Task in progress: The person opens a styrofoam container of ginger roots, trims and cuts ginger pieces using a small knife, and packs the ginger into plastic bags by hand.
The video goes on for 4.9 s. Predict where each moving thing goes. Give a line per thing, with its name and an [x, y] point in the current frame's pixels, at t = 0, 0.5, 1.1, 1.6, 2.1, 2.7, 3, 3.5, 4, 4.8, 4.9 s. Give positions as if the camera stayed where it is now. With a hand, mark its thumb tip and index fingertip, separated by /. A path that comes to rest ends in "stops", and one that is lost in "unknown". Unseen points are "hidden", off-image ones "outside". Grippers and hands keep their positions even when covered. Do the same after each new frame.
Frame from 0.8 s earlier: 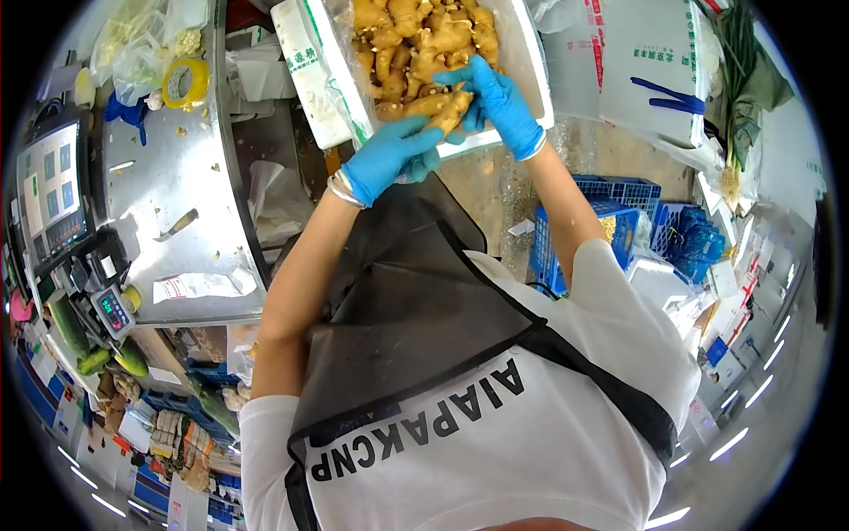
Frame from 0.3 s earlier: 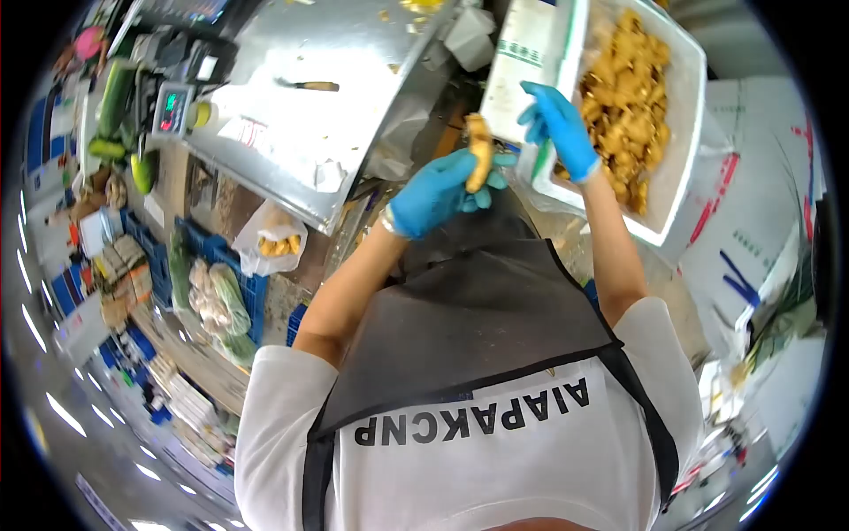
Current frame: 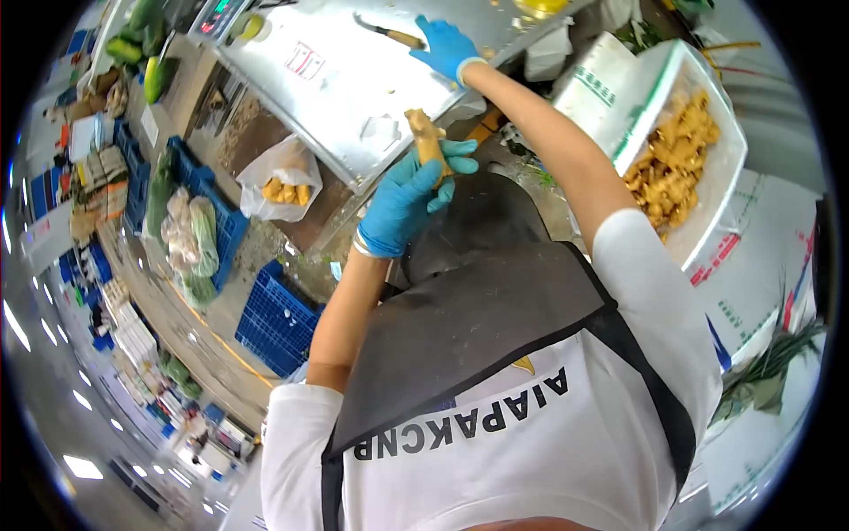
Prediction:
small trimmed ginger piece: [427, 142] [404, 134] [656, 223] [677, 230] [669, 234] [682, 242] [656, 192] [618, 204] [617, 191] [384, 211] [341, 218]
small knife with wooden handle: [391, 33] [463, 72] [657, 222] [679, 242] [668, 228] [682, 246] [686, 252] hidden hidden [555, 149] [507, 171]
elongated ginger piece: [644, 212] [644, 212] [644, 212] [644, 212] [644, 212] [644, 212] [644, 212] [644, 212] [631, 196] [349, 159] [307, 195]
left hand: [435, 163]/[460, 145] [417, 154]/[416, 143] [653, 237]/[651, 230] [682, 224]/[678, 231] [672, 231]/[669, 234] [682, 245]/[689, 234] [655, 186]/[657, 184] [643, 186]/[643, 195] [639, 165]/[642, 172] [368, 174]/[382, 168] [318, 194]/[327, 188]
right hand: [413, 48]/[420, 18] [455, 93]/[454, 85] [652, 227]/[658, 227] [672, 243]/[684, 232] [659, 226]/[666, 217] [659, 233]/[657, 234] [677, 253]/[678, 259] [691, 241]/[697, 233] [618, 209]/[618, 206] [549, 127]/[534, 120] [514, 127]/[500, 124]

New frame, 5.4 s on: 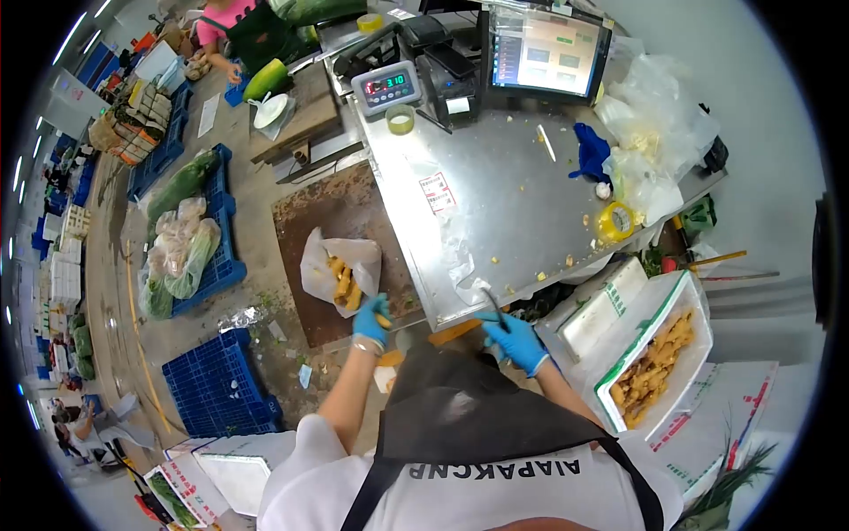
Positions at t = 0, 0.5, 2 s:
small knife with wooden handle: [496, 311] [645, 349] [458, 240]
translucent plastic bag of ginger: [341, 271] [341, 271] [307, 260]
left hand: [375, 296]/[382, 296] [505, 313]/[500, 292] [278, 270]/[284, 269]
right hand: [487, 326]/[483, 315] [639, 348]/[641, 339] [376, 261]/[389, 224]

